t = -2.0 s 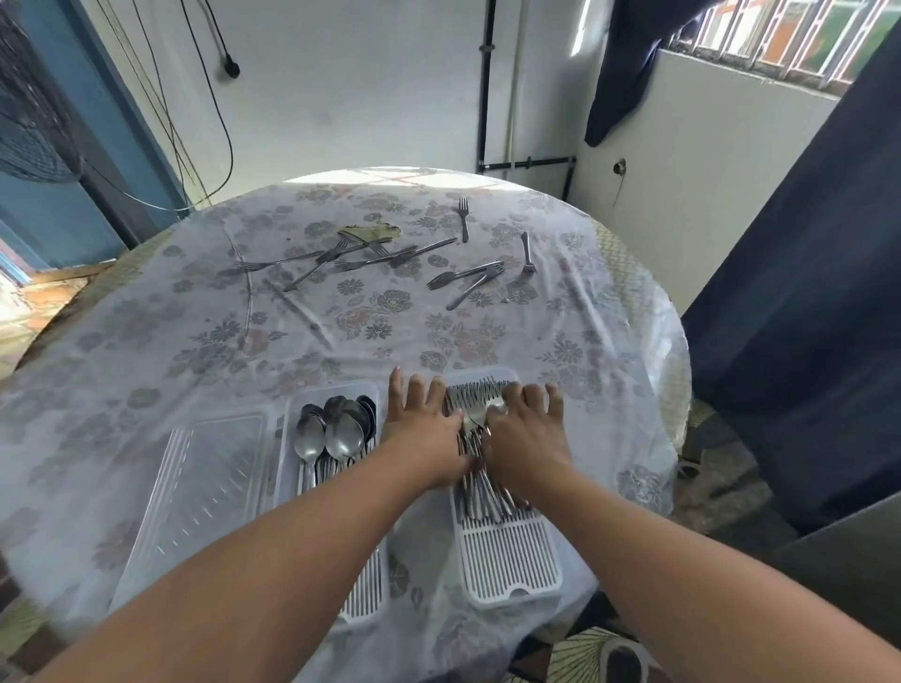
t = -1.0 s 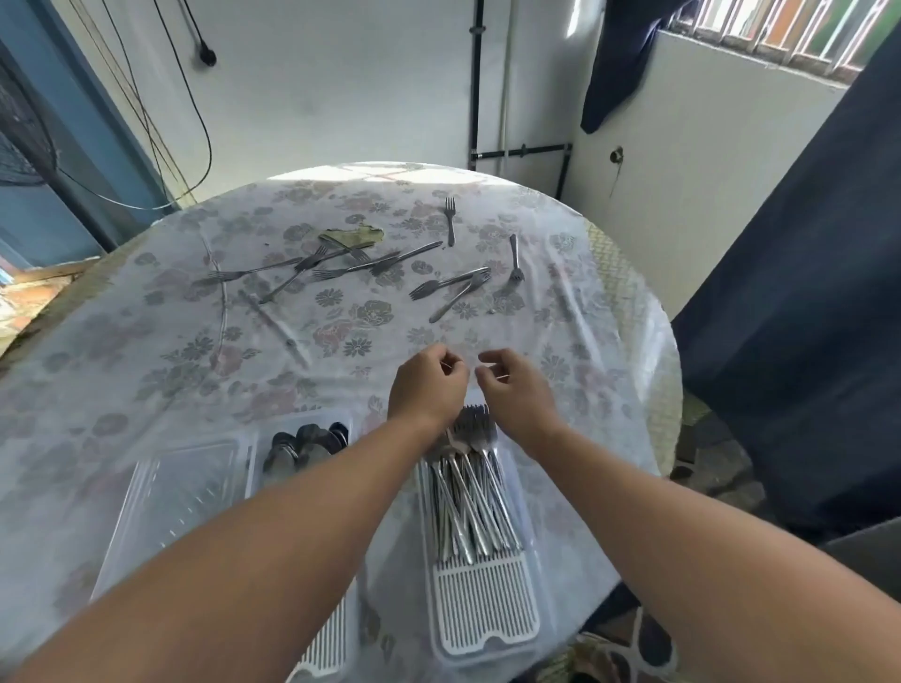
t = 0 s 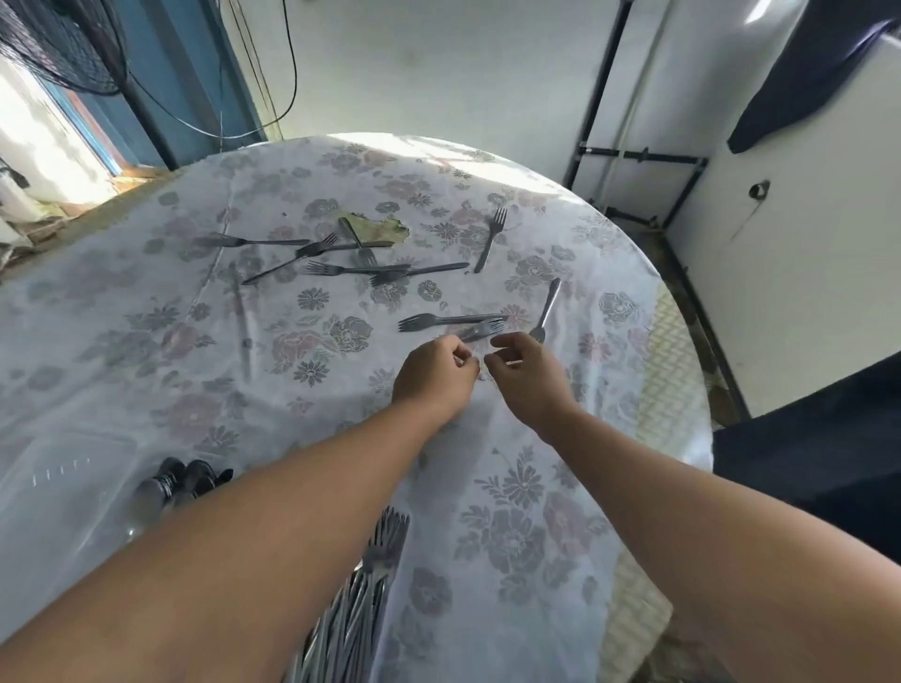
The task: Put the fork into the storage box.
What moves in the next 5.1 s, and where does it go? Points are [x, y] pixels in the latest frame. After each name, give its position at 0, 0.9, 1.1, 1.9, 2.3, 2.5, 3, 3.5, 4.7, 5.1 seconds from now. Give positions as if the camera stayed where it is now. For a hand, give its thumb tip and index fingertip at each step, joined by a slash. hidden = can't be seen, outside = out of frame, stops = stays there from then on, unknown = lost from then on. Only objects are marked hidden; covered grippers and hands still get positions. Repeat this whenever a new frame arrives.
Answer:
metal fork: [469, 334] [428, 307] [457, 303] [419, 297] [423, 291] [421, 295] [423, 314] [396, 410] [339, 592] hidden
metal fork: [450, 320] [450, 320] [450, 320] [440, 304] [435, 296] [433, 299] [427, 324] [392, 430] hidden hidden
metal fork: [545, 310] [511, 333] [507, 311] [465, 277] [489, 306] [482, 294] [467, 330] [426, 419] [339, 636] hidden
metal fork: [490, 239] [490, 239] [490, 239] [490, 239] [478, 269] [484, 274] [459, 292] [449, 369] [379, 517] hidden
left hand: [472, 354]/[469, 361] [443, 331]/[432, 333] [467, 318]/[452, 308] [429, 311]/[429, 312] [438, 310]/[437, 305] [437, 313]/[435, 310] [432, 312]/[434, 328] [396, 401]/[398, 424] [291, 582]/[308, 564] [297, 646]/[318, 624]
right hand: [492, 353]/[493, 342] [532, 326]/[528, 324] [534, 315]/[531, 316] [487, 285]/[465, 265] [484, 284]/[495, 283] [487, 288]/[495, 300] [458, 305]/[463, 329] [422, 381]/[413, 409] [330, 578]/[329, 597] [334, 620]/[353, 568]

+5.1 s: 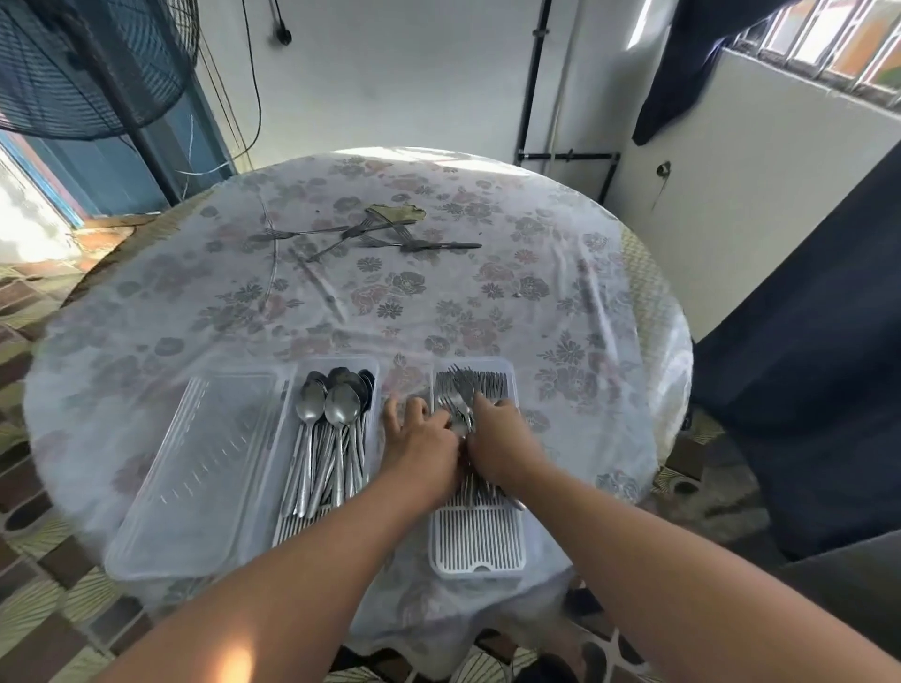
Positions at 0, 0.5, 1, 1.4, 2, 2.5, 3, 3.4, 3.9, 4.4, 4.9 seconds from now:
left hand: [459, 455]/[465, 446] [484, 432]/[467, 391] [495, 438]/[466, 394] [479, 424]/[465, 392] [469, 408]/[464, 388] [428, 335]/[429, 341] [355, 307]/[356, 312] [318, 294]/[321, 300] [291, 271]/[291, 279] [271, 241]/[272, 251] [301, 231]/[311, 214]
right hand: [481, 432]/[479, 408] [480, 426]/[497, 405] [482, 411]/[481, 369] [486, 414]/[480, 367] [490, 414]/[469, 367] [454, 335]/[451, 321] [387, 309]/[392, 305] [350, 306]/[358, 307] [320, 274]/[329, 278] [295, 246]/[307, 252] [311, 245]/[330, 242]

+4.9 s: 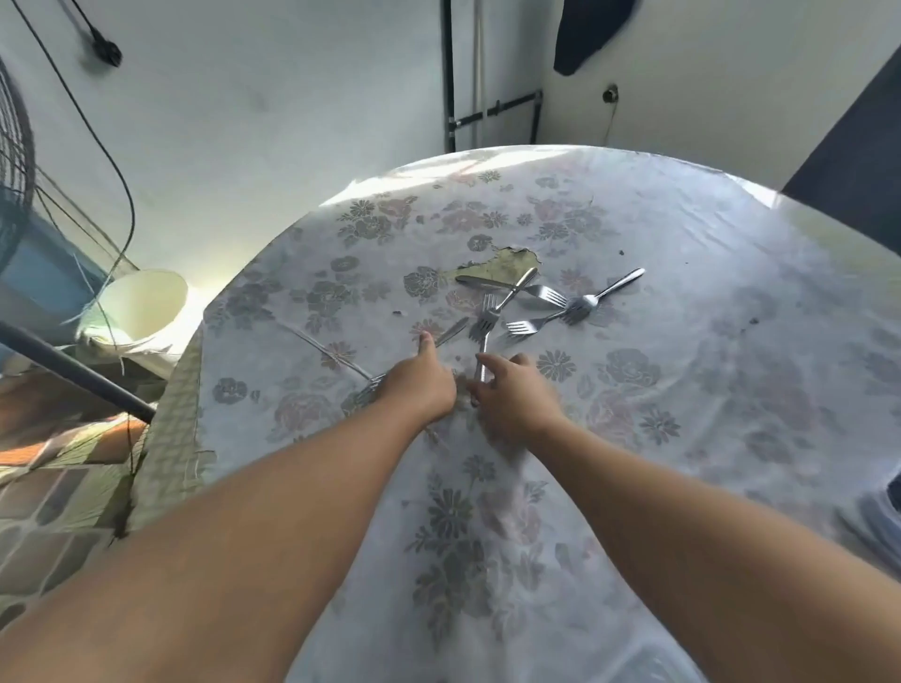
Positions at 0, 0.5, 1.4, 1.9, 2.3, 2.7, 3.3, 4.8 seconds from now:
metal fork: [434, 344] [411, 376] [443, 372] [475, 365] [481, 357] [461, 315] [544, 323] [525, 277]
metal fork: [484, 345] [474, 341] [484, 363] [533, 333] [511, 325] [551, 323] hidden [605, 322]
metal fork: [504, 300] [504, 300] [504, 300] [504, 300] [504, 300] [504, 300] [504, 300] [584, 337]
metal fork: [546, 318] [546, 318] [546, 318] [546, 318] [551, 324] [558, 342] [625, 325] [605, 371]
metal fork: [605, 293] [605, 293] [605, 293] [605, 293] [605, 293] [605, 293] [610, 322] hidden
left hand: [443, 365]/[424, 328] [454, 363]/[437, 361] [436, 403]/[438, 391] [455, 394]/[442, 383] [460, 380]/[454, 382] [474, 331]/[478, 347] [528, 331]/[532, 321] [522, 293]/[516, 278]
right hand: [471, 379]/[477, 356] [475, 381]/[487, 388] [508, 389]/[514, 389] [558, 361]/[554, 340] [552, 342]/[537, 328] [543, 316]/[552, 327] [630, 343]/[634, 341] [583, 336]/[579, 355]

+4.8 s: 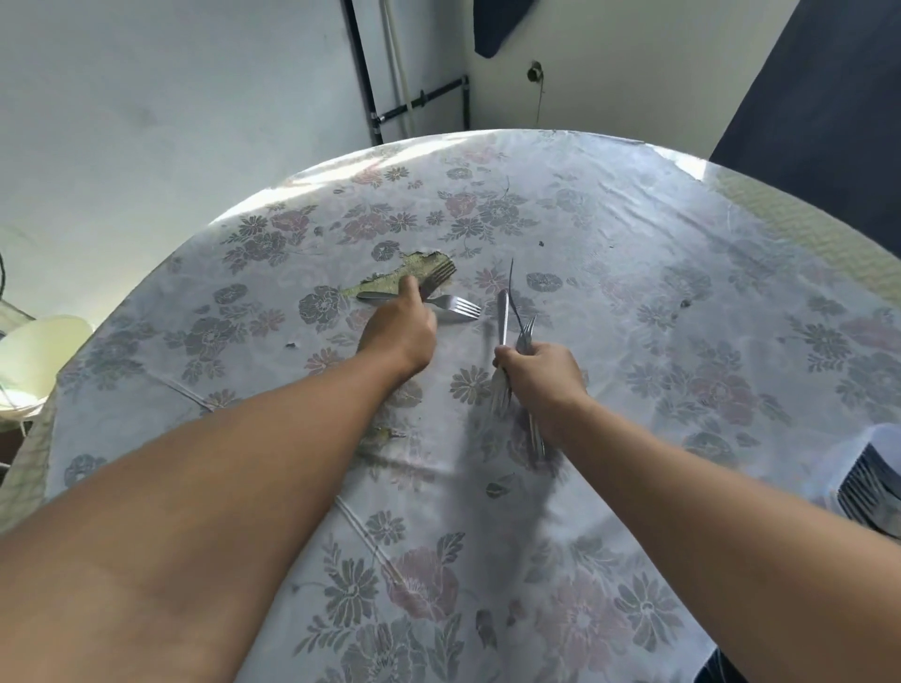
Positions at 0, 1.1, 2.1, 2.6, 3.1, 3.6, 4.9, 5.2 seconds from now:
metal fork: [425, 286] [425, 387] [776, 495] outside outside hidden hidden hidden
metal fork: [521, 327] [552, 356] outside outside outside outside outside outside
metal fork: [503, 345] [516, 381] [876, 478] outside outside outside outside outside
metal fork: [422, 300] [451, 391] [752, 490] outside outside hidden hidden hidden
metal fork: [529, 380] [565, 432] outside hidden hidden hidden hidden hidden
left hand: [422, 305]/[416, 289] [459, 374]/[462, 397] [796, 502]/[834, 512] outside outside outside/[873, 534] outside outside
right hand: [497, 346]/[496, 369] [512, 380]/[517, 400] [880, 488]/[887, 508] outside outside outside outside outside

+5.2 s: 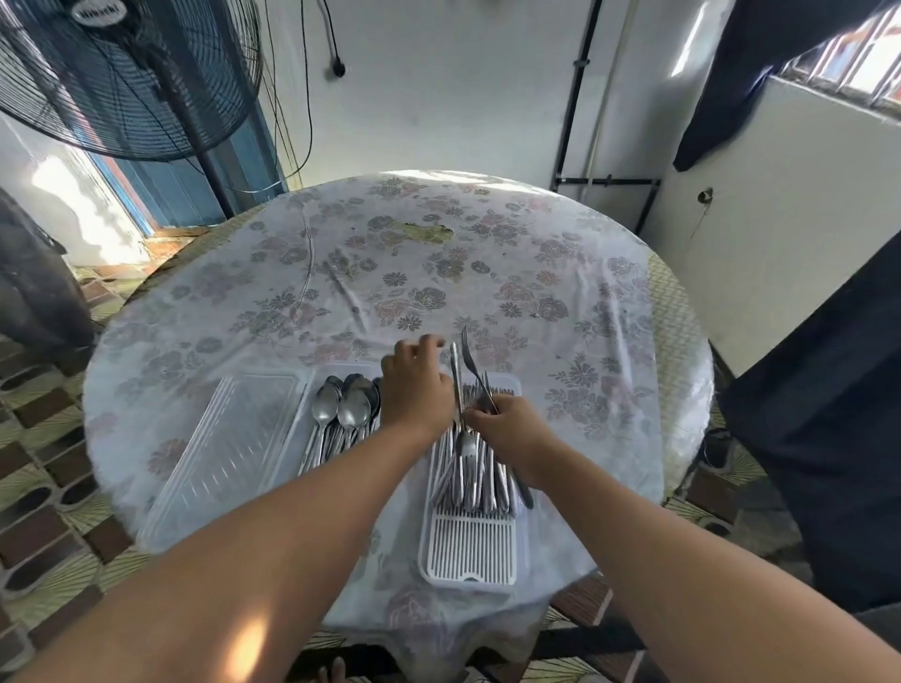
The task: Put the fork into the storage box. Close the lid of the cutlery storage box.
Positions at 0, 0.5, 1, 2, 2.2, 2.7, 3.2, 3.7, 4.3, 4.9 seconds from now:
metal fork: [459, 394] [461, 413] [445, 400] hidden hidden hidden hidden hidden hidden hidden
left hand: [436, 374]/[439, 346] [449, 418]/[454, 407] [451, 421]/[441, 420] [477, 453]/[472, 437] [482, 447]/[472, 431] [486, 450]/[480, 421] [481, 442]/[468, 424] [463, 439]/[465, 404] [388, 381]/[390, 386] [200, 437]/[201, 427]
right hand: [471, 414]/[475, 429] [478, 425]/[483, 436] [492, 414]/[485, 410] [494, 446]/[485, 437] [493, 446]/[484, 431] [494, 425]/[490, 378] [482, 433]/[478, 393] [485, 437]/[475, 396] [403, 397]/[408, 375] [227, 424]/[246, 403]

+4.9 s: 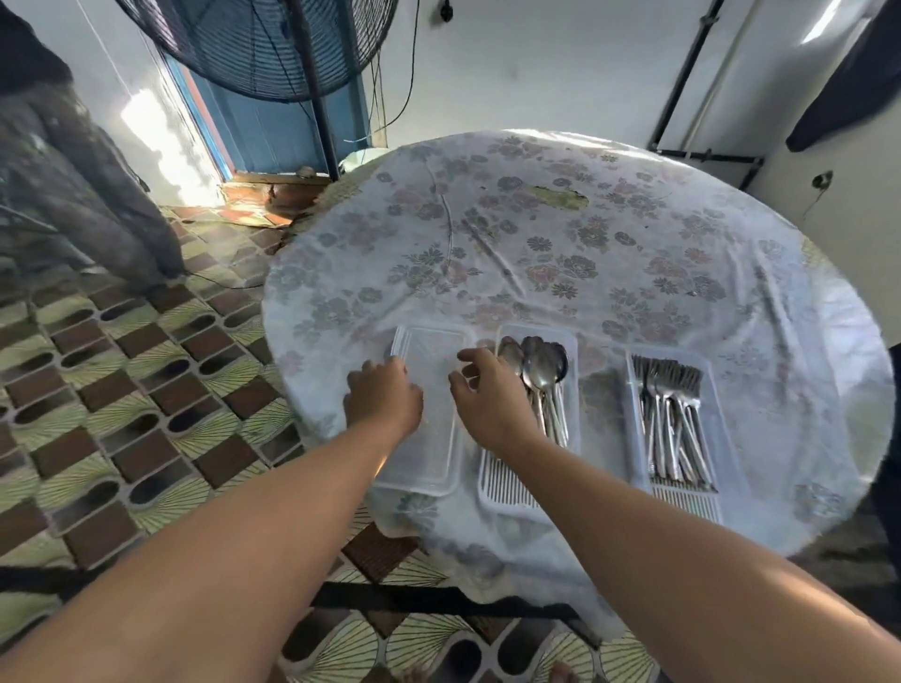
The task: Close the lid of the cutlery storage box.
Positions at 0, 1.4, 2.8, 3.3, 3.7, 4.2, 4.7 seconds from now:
clear plastic lid with blue mark: [422, 408] [537, 409] [534, 421] [532, 421] [533, 415] [534, 419] [527, 420]
left hand: [409, 384]/[401, 374] [531, 427]/[496, 382] [532, 448]/[511, 362] [533, 449]/[510, 367] [535, 460]/[512, 359] [517, 456]/[486, 382] [498, 418]/[465, 400]
right hand: [453, 374]/[459, 356] [574, 419]/[570, 416] [516, 350]/[512, 317] [515, 346]/[533, 316] [537, 431]/[575, 399] [502, 457]/[530, 405] [495, 449]/[509, 410]

